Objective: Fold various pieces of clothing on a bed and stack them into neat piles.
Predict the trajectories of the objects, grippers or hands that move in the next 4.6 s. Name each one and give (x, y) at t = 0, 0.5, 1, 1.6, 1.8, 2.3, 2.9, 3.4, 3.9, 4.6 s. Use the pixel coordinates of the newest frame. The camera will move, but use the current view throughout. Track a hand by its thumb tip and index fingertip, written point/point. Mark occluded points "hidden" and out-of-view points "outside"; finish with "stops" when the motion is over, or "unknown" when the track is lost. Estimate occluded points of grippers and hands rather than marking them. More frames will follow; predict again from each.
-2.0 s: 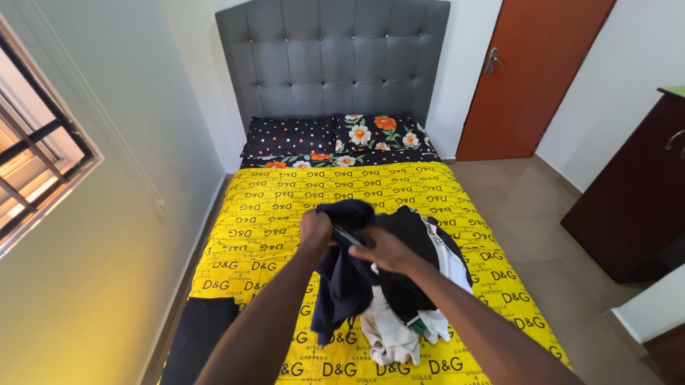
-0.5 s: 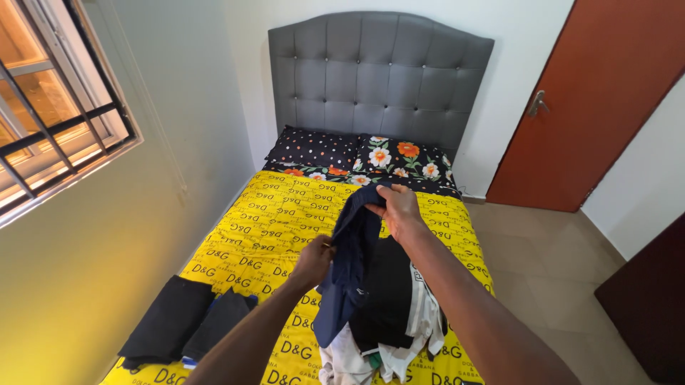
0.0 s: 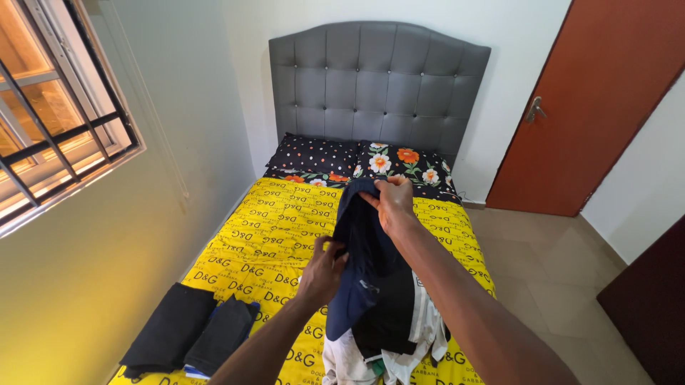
navy blue shorts: (356, 257) (336, 250) (296, 249) (298, 237) (300, 242) (304, 246) (311, 246) (319, 254) (314, 253) (308, 252)
left hand: (345, 257)/(342, 244) (316, 252)/(317, 252) (276, 199)/(272, 203) (260, 190)/(254, 193) (266, 186)/(264, 190) (272, 171)/(265, 179) (265, 200)/(256, 191) (275, 179)/(263, 175) (305, 172)/(303, 173) (309, 171)/(315, 182)
right hand: (376, 182)/(386, 177) (383, 174)/(377, 170) (358, 188)/(365, 182) (365, 192)/(362, 197) (369, 193)/(373, 189) (380, 200)/(365, 199) (372, 204)/(386, 201) (374, 190)/(379, 185) (345, 179)/(343, 188) (314, 182)/(318, 173)

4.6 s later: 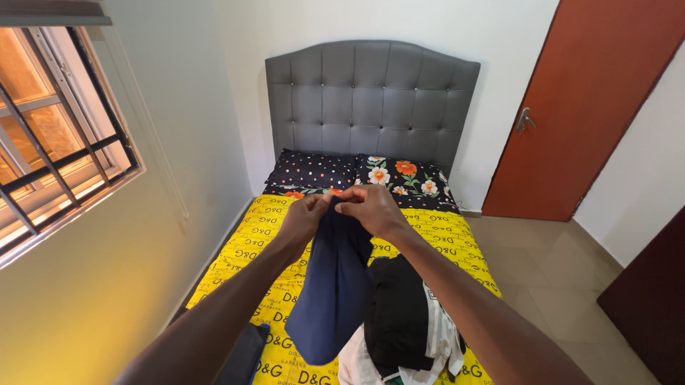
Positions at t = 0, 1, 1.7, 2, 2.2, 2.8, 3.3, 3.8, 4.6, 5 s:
navy blue shorts: (333, 280) (333, 282) (318, 299) (312, 294) (310, 308) (294, 334) (308, 341) (296, 354) (293, 321) (298, 297)
left hand: (330, 196)/(335, 207) (301, 213)/(305, 206) (286, 225)/(294, 225) (282, 270)/(301, 276) (289, 311)/(303, 291) (278, 290)/(298, 288) (249, 309)/(256, 316) (250, 316)/(256, 319) (264, 278)/(274, 284) (263, 291)/(261, 290)
right hand: (338, 208)/(339, 199) (346, 220)/(348, 201) (339, 225)/(344, 245) (322, 218)/(313, 236) (317, 230)/(316, 248) (326, 279)/(319, 281) (333, 288)/(330, 293) (323, 302)/(317, 307) (313, 276)/(317, 269) (315, 297)/(313, 286)

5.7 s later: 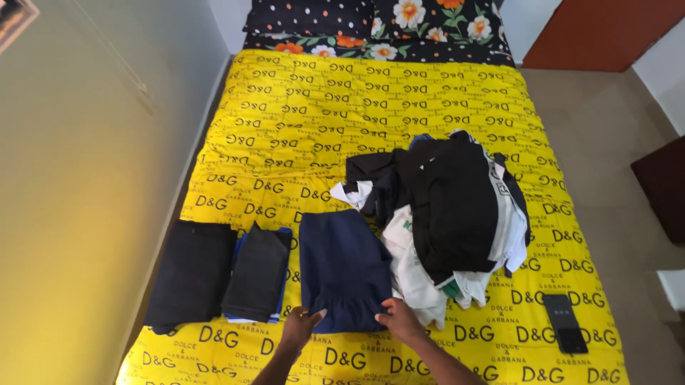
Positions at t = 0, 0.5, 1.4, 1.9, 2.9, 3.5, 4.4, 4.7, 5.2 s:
navy blue shorts: (344, 272) (349, 284) (350, 284) stops
heap of black, white and green clothes: (444, 219) (444, 219) (458, 228) (453, 222) (464, 218) (479, 216) (470, 217) stops
left hand: (324, 311)/(306, 305) (321, 334)/(310, 326) (412, 309)/(405, 288) (433, 294)/(416, 268) (490, 250)/(457, 254) (521, 253)/(489, 253) (392, 294)/(379, 285) (356, 322)/(347, 303) (335, 327)/(325, 299)
right hand: (376, 316)/(383, 303) (381, 322)/(386, 325) (453, 310)/(469, 308) (446, 297)/(452, 300) (521, 272)/(524, 268) (548, 271)/(553, 263) (459, 290)/(458, 288) (398, 302)/(394, 297) (389, 291)/(393, 285)

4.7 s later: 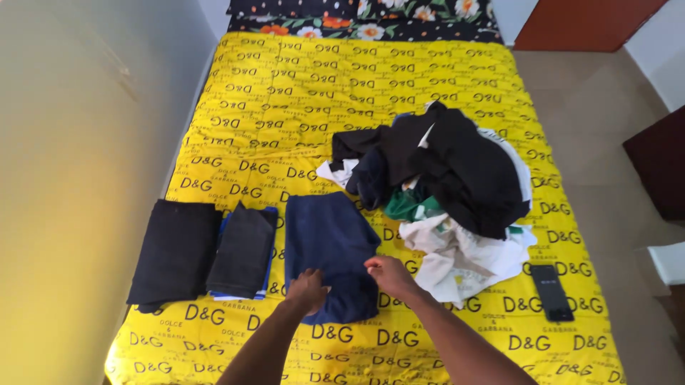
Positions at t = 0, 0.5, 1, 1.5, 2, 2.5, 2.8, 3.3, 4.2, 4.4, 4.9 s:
navy blue shorts: (330, 255) (330, 252) (332, 252) (326, 249) (329, 252) (330, 253) (331, 248) (329, 242) (326, 233) (334, 230) (332, 235)
left hand: (328, 288)/(321, 272) (310, 295)/(301, 270) (307, 299)/(297, 279) (312, 329)/(316, 287) (299, 313)/(310, 291) (301, 294)/(301, 283) (310, 279)/(303, 270) (304, 247)/(298, 249) (300, 250)/(286, 232) (327, 278)/(323, 242) (309, 270)/(316, 251)
right hand: (369, 268)/(366, 264) (362, 260)/(368, 255) (355, 282)/(364, 283) (339, 323)/(331, 280) (360, 308)/(345, 289) (357, 279)/(359, 274) (357, 258)/(360, 252) (359, 243)/(367, 238) (350, 246)/(355, 229) (345, 280)/(332, 244) (350, 271)/(342, 249)

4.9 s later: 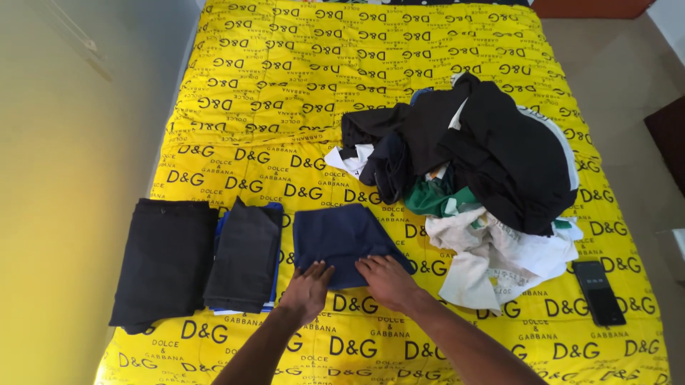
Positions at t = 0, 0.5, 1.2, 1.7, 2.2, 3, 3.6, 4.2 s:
navy blue shorts: (345, 244) (352, 265) (348, 266) (345, 261) (343, 254) (344, 242) stops
left hand: (321, 287)/(328, 264) (346, 291)/(335, 266) (343, 285)/(319, 254) (328, 328)/(320, 279) (313, 286)/(314, 275) (301, 237)/(292, 221) (325, 267)/(303, 248) (341, 238)/(336, 233)
right hand: (369, 288)/(358, 262) (375, 241)/(384, 237) (365, 259)/(364, 240) (361, 322)/(343, 284) (365, 281)/(356, 271) (372, 218)/(374, 208) (343, 233)/(345, 214) (344, 215)/(350, 210)

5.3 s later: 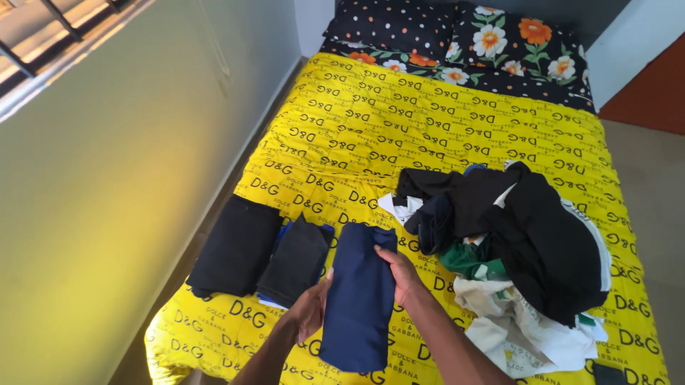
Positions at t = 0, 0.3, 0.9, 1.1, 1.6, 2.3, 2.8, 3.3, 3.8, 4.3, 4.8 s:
navy blue shorts: (360, 296) (350, 284) (300, 263) (299, 258) (299, 255) (293, 248) stops
left hand: (331, 273)/(353, 282) (332, 301)/(337, 296) (275, 279)/(272, 272) (271, 273)/(271, 266) (277, 273)/(263, 270) (309, 269)/(287, 242) (313, 274)/(288, 247) (316, 275)/(285, 246) (315, 279)/(287, 249) (323, 293)/(296, 256) (382, 300)/(363, 251)
right hand: (376, 247)/(366, 249) (375, 240)/(367, 242) (327, 234)/(326, 232) (325, 228)/(323, 227) (323, 226)/(325, 229) (292, 236)/(298, 213) (288, 237)/(296, 213) (285, 239)/(286, 216) (285, 243)/(288, 218) (315, 263)/(325, 235) (404, 287)/(418, 262)

